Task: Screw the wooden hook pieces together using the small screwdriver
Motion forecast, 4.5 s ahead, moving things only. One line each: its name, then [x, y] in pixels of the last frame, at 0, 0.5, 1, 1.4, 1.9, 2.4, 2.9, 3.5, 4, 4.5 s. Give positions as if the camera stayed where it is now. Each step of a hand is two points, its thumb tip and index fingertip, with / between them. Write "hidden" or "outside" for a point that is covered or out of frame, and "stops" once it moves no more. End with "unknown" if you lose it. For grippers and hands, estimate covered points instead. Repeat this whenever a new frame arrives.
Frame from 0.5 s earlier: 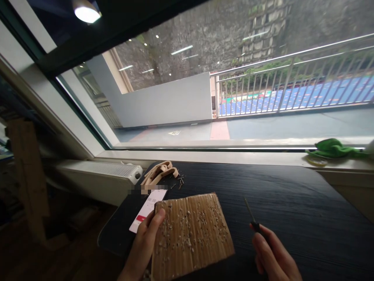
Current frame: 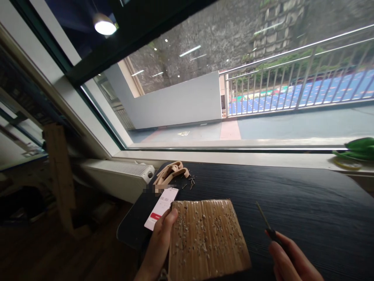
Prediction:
taped cardboard block: [207, 238] [210, 235] [210, 234] [208, 239] [207, 237] [219, 244] [223, 241] [218, 219] [222, 238] [221, 215]
small black-handled screwdriver: [270, 232] [267, 234] [266, 234] [267, 234] [265, 235] [260, 218] [275, 240] [269, 236] [267, 239] [262, 237]
left hand: [176, 207]/[184, 210] [184, 210]/[188, 210] [188, 212]/[188, 208] [187, 215]/[187, 212] [184, 211]/[183, 205] [191, 208]/[198, 199] unknown

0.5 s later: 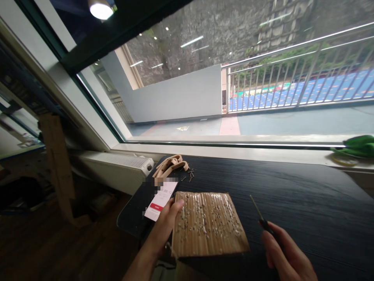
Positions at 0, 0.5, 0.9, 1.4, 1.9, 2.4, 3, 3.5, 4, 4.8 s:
taped cardboard block: [209, 224] [208, 224] [205, 228] [204, 226] [217, 233] [221, 230] [216, 209] [219, 227] [218, 206] [222, 213]
small black-handled screwdriver: [264, 224] [262, 224] [263, 224] [261, 225] [257, 210] [271, 229] [265, 225] [263, 228] [259, 226] [259, 225]
left hand: [184, 200]/[187, 200] [188, 202]/[188, 199] [187, 205]/[187, 202] [183, 201]/[183, 196] [191, 199]/[198, 191] unknown
right hand: [265, 235]/[262, 225] [264, 234]/[260, 224] [266, 233]/[260, 223] [263, 236]/[258, 224] [252, 215]/[249, 206] [255, 225]/[258, 241] [254, 223]/[244, 220] [252, 226]/[242, 234] [246, 228]/[239, 219] [248, 227]/[242, 233]

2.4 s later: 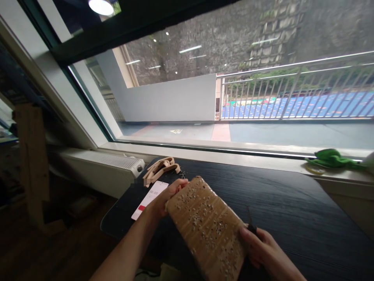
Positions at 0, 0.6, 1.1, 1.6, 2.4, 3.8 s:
taped cardboard block: [208, 230] [204, 211] [206, 227] [206, 208] [210, 214] [205, 195]
small black-handled screwdriver: [252, 228] [247, 225] [246, 227] [242, 226] [242, 225] [264, 230]
right hand: [239, 225]/[241, 240] [238, 223]/[230, 221] [236, 225]/[227, 233] [230, 228]/[225, 220] [232, 226]/[227, 233] [251, 224]/[241, 220]

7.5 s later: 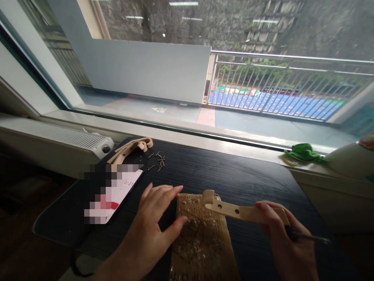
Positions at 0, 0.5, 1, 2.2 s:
small black-handled screwdriver: [297, 235] [268, 187] [248, 193] [251, 206]
curved wooden hook piece: [241, 212] [217, 181] [207, 190] [209, 197]
left hand: [181, 213]/[182, 189] [181, 185]/[182, 170] [174, 195]/[178, 185] [175, 198]/[180, 189]
right hand: [260, 203]/[257, 205] [237, 168]/[237, 171] [223, 180]/[224, 186] [225, 190]/[227, 194]

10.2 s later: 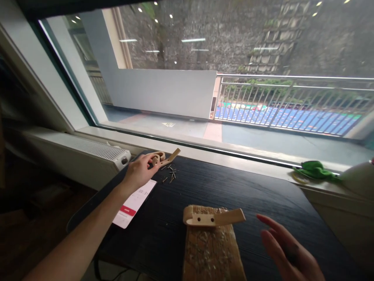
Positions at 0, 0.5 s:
small black-handled screwdriver: [293, 254] [255, 203]
curved wooden hook piece: [214, 219] [217, 199]
left hand: [161, 167]/[159, 160] [194, 193]/[194, 190]
right hand: [260, 231]/[256, 215] [232, 191]/[232, 196]

